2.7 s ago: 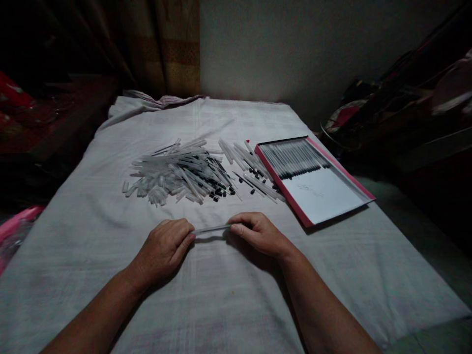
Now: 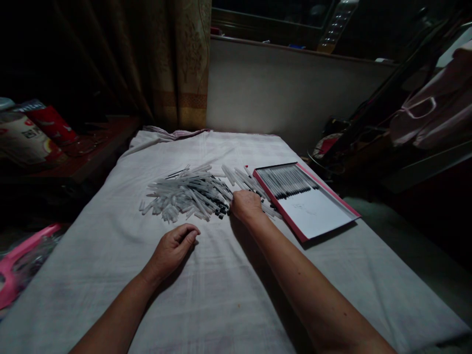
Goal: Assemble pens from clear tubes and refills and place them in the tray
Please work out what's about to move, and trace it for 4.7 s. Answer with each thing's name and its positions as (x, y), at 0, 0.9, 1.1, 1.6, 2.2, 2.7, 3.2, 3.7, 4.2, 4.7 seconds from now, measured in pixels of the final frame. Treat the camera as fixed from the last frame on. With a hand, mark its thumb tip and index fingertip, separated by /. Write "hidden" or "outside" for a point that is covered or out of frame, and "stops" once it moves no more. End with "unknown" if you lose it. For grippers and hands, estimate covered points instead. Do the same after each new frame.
clear pen tube: hidden (204, 223) (202, 221) (199, 222) (203, 223) (210, 226) (208, 226) (209, 226) stops
thin black pen refill: hidden hidden hidden (244, 205) (242, 212) (213, 225) hidden hidden hidden hidden
black pen tip: hidden hidden hidden hidden hidden hidden hidden (237, 212) (229, 223) (228, 225)
left hand: (198, 232)/(198, 237) (195, 232)/(196, 227) (193, 231)/(194, 226) (191, 229)/(192, 223) (192, 230)/(194, 224) (198, 236)/(200, 229) (198, 235)/(199, 228) (199, 236)/(200, 229) stops

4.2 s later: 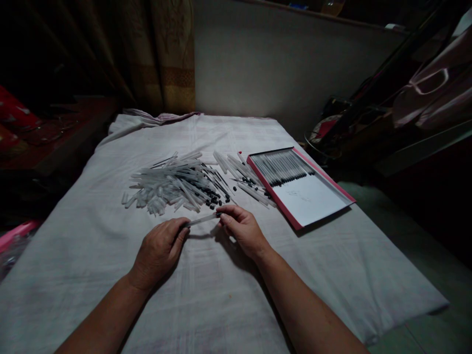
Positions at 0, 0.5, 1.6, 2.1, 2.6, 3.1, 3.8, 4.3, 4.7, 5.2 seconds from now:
clear pen tube: (200, 219) (201, 220) (204, 225) (203, 223) (203, 223) (204, 223) (202, 221) (200, 222) (202, 221) (209, 228)
left hand: (187, 230)/(189, 223) (188, 231)/(191, 224) (188, 234)/(192, 226) (189, 232)/(191, 225) (189, 233)/(191, 225) (189, 233)/(191, 226) (186, 231)/(187, 222) (181, 225)/(180, 226) (183, 228)/(183, 228) (192, 231)/(194, 228)
right hand: (218, 216)/(216, 212) (220, 219)/(213, 217) (220, 220)/(224, 232) (220, 221)/(220, 222) (221, 222)/(220, 222) (220, 223)/(218, 221) (226, 217)/(226, 225) (223, 218)/(227, 229) (224, 214)/(226, 224) (217, 234)/(212, 231)

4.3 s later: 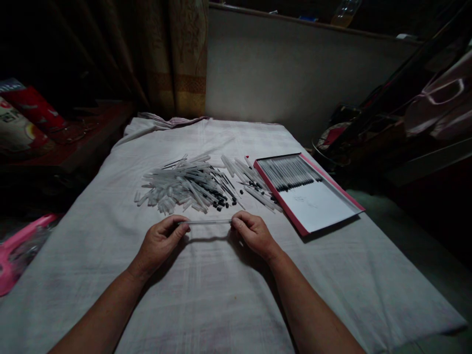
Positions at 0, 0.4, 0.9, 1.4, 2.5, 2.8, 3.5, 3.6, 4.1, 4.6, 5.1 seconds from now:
clear pen tube: (209, 222) (210, 222) (217, 228) (246, 206) (222, 226) (221, 226) (220, 231) (220, 232) (220, 234) (218, 234) (245, 213)
left hand: (190, 224)/(188, 225) (192, 227)/(191, 227) (201, 231)/(202, 228) (219, 212)/(218, 210) (205, 221)/(200, 220) (207, 223)/(202, 222) (208, 232)/(208, 231) (207, 232)/(208, 234) (204, 236)/(206, 243) (206, 236)/(207, 242) (205, 233)/(207, 232)
right hand: (231, 219)/(234, 231) (232, 215)/(233, 226) (224, 235)/(219, 231) (252, 210)/(245, 205) (229, 229)/(224, 230) (228, 230)/(222, 232) (229, 234)/(221, 235) (228, 235)/(221, 235) (227, 236)/(220, 236) (225, 236)/(220, 238) (240, 209)/(239, 215)

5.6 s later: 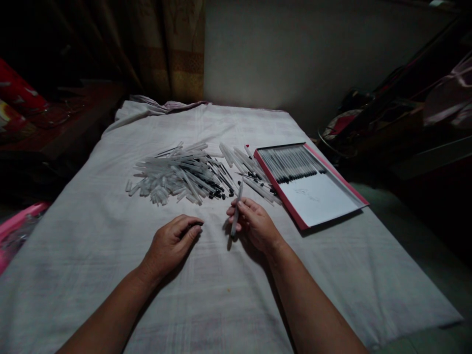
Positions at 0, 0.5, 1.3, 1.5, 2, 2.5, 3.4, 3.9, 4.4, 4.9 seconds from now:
clear pen tube: (237, 209) (232, 203) (232, 202) (230, 207) (220, 216) (217, 221) (214, 228) (211, 228) (256, 186) (290, 161)
clear pen cap: hidden hidden hidden hidden (183, 197) (193, 220) (202, 227) (203, 228) hidden hidden
left hand: (200, 227)/(202, 226) (190, 221)/(192, 216) (189, 199)/(192, 196) (185, 202)/(187, 198) (184, 200)/(185, 196) (188, 221)/(187, 217) (198, 232)/(200, 224) (198, 232)/(202, 228) (190, 216)/(192, 206) (192, 216)/(194, 211)
right hand: (235, 201)/(233, 205) (230, 208)/(229, 207) (233, 207)/(228, 204) (229, 212)/(226, 210) (224, 220)/(218, 221) (221, 225)/(212, 223) (219, 230)/(211, 229) (215, 231)/(210, 234) (260, 186)/(257, 185) (288, 158)/(288, 159)

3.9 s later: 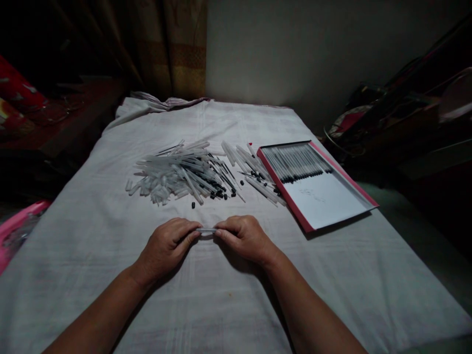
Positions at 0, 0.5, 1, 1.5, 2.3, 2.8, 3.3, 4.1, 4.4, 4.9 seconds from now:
clear pen tube: (212, 230) (259, 187) (294, 161) hidden hidden hidden hidden hidden hidden hidden
clear pen tube: hidden hidden hidden hidden hidden (238, 167) (209, 213) (195, 206) (191, 206) (196, 208)
thin black pen refill: hidden hidden hidden hidden hidden hidden hidden (247, 182) (238, 199) (233, 205)
left hand: (199, 235)/(203, 230) (190, 218)/(192, 207) (192, 218)/(195, 213) (192, 218)/(195, 214) (192, 218)/(197, 213) (190, 220)/(196, 212) (194, 225)/(196, 217) (181, 214)/(188, 206) (178, 213)/(184, 205) (182, 214)/(187, 208)
right hand: (216, 234)/(211, 236) (264, 187)/(260, 186) (292, 158)/(292, 159) (291, 159)/(288, 159) (242, 169)/(246, 166) (246, 172)/(240, 171) (248, 193)/(240, 189) (256, 193)/(250, 184) (262, 198)/(255, 195) (261, 200)/(252, 201)

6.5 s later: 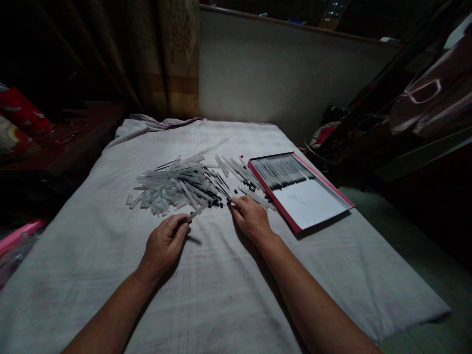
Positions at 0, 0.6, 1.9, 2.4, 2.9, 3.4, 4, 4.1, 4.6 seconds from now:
clear pen tube: (194, 214) (206, 219) (209, 222) stops
black pen tip: (229, 200) (229, 216) (226, 219) (226, 220) stops
left hand: (188, 224)/(189, 219) (193, 227)/(197, 221) (194, 229)/(198, 223) stops
right hand: (234, 207)/(229, 201) (232, 218)/(226, 215) (228, 223)/(224, 218) (228, 223)/(225, 224) (228, 224)/(225, 220) (228, 223)/(225, 221) (228, 223)/(225, 224) (228, 224)/(224, 222) (227, 221)/(226, 230)

